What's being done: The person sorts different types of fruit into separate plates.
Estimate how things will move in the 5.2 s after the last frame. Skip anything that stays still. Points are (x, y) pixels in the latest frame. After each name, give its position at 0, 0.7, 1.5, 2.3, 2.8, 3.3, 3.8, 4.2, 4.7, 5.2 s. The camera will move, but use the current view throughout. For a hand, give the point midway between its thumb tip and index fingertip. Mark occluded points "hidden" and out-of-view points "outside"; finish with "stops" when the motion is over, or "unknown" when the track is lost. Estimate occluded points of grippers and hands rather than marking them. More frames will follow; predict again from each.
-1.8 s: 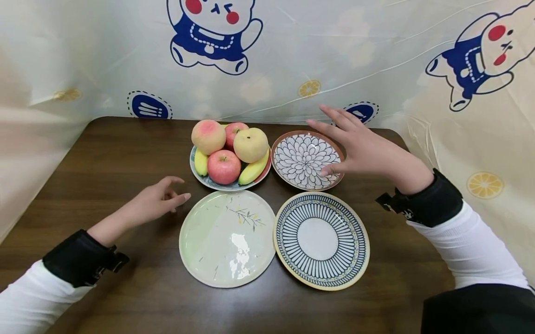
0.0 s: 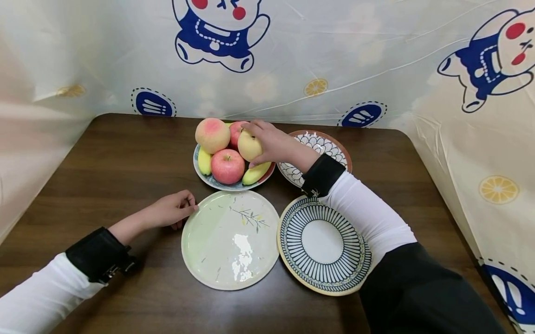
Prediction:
yellow peach: (252, 145) (252, 144) (237, 144) (210, 206) (212, 226) (206, 232) (205, 239) (204, 248) (198, 262) (200, 263)
right hand: (243, 146) (244, 146) (228, 145) (202, 213) (204, 234) (200, 240) (197, 248) (195, 261) (194, 271) (184, 232)

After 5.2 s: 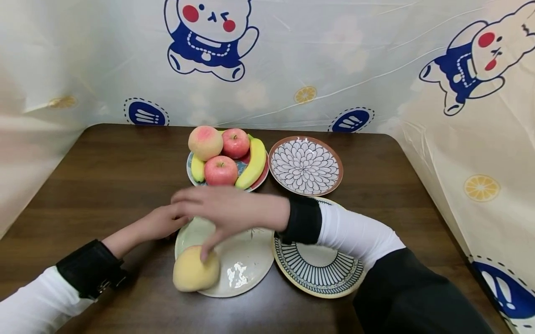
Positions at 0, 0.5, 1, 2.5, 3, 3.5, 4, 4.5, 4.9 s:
pink-tipped peach: (206, 143) (206, 143) (206, 143) (200, 120) (220, 158) (235, 207) (239, 217) stops
right hand: (180, 237) (189, 126) (184, 138) (189, 119) (207, 166) (225, 218) (229, 228) stops

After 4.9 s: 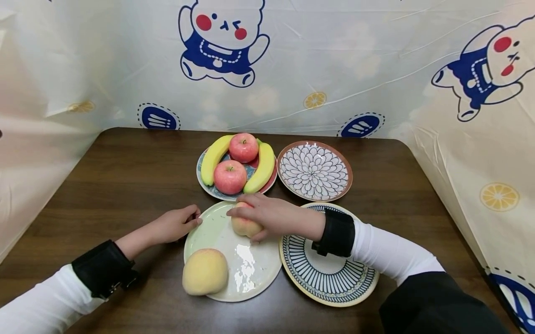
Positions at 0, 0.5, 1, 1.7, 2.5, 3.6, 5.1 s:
left hand: (197, 224) (197, 223) (196, 223) (197, 224) (197, 225) (219, 167) (238, 185)
right hand: (237, 230) (240, 217) (295, 195) (356, 201) (361, 232) stops

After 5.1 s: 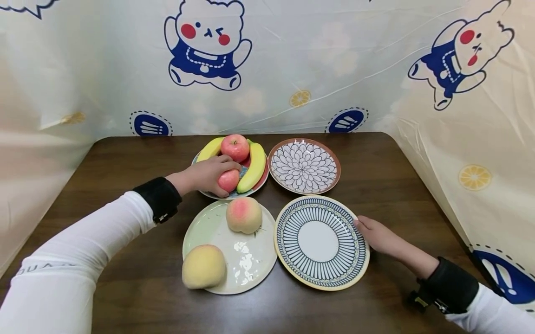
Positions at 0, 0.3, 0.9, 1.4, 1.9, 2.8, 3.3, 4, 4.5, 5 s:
red apple: (227, 179) (226, 177) (231, 141) (285, 160) (319, 198) (335, 231) stops
left hand: (231, 183) (230, 180) (237, 147) (292, 166) (326, 209) (339, 245) (339, 246) (337, 209) (281, 138) (253, 143)

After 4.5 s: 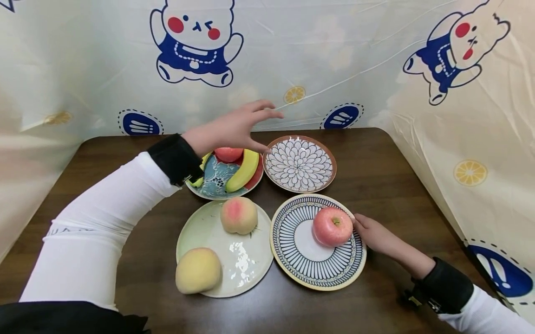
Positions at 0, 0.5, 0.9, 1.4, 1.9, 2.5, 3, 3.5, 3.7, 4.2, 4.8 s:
red apple: (228, 151) (228, 151) (232, 146) (232, 147) (232, 149) (233, 150) (231, 150) (230, 126) (243, 117) (284, 132) (305, 192)
left hand: (275, 136) (247, 141) (239, 146) (238, 149) (236, 152) (236, 153) (235, 153) (237, 131) (250, 122) (289, 141) (310, 204)

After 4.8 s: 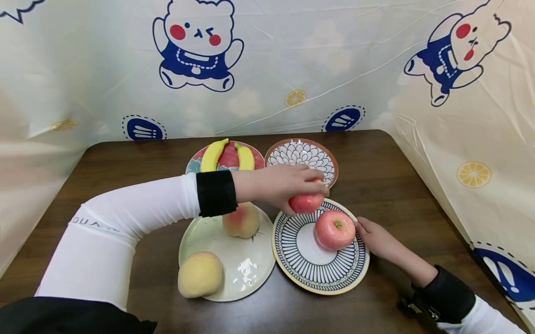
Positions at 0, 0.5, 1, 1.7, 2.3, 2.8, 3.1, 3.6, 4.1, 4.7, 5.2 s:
red apple: (306, 195) (303, 227) (300, 231) stops
yellow banana: (210, 159) (210, 159) (210, 159) (210, 159) (210, 159) (210, 159) (210, 159) (210, 159) (202, 164) (199, 161) (195, 158)
left hand: (311, 207) (305, 240) (302, 248) (302, 252) (302, 254) (262, 147) (196, 95) (201, 146) (207, 158) (209, 155) (202, 151)
right hand: (353, 225) (353, 225) (353, 225) (352, 225) (352, 226) (357, 202) (347, 175) (331, 164) (327, 163) stops

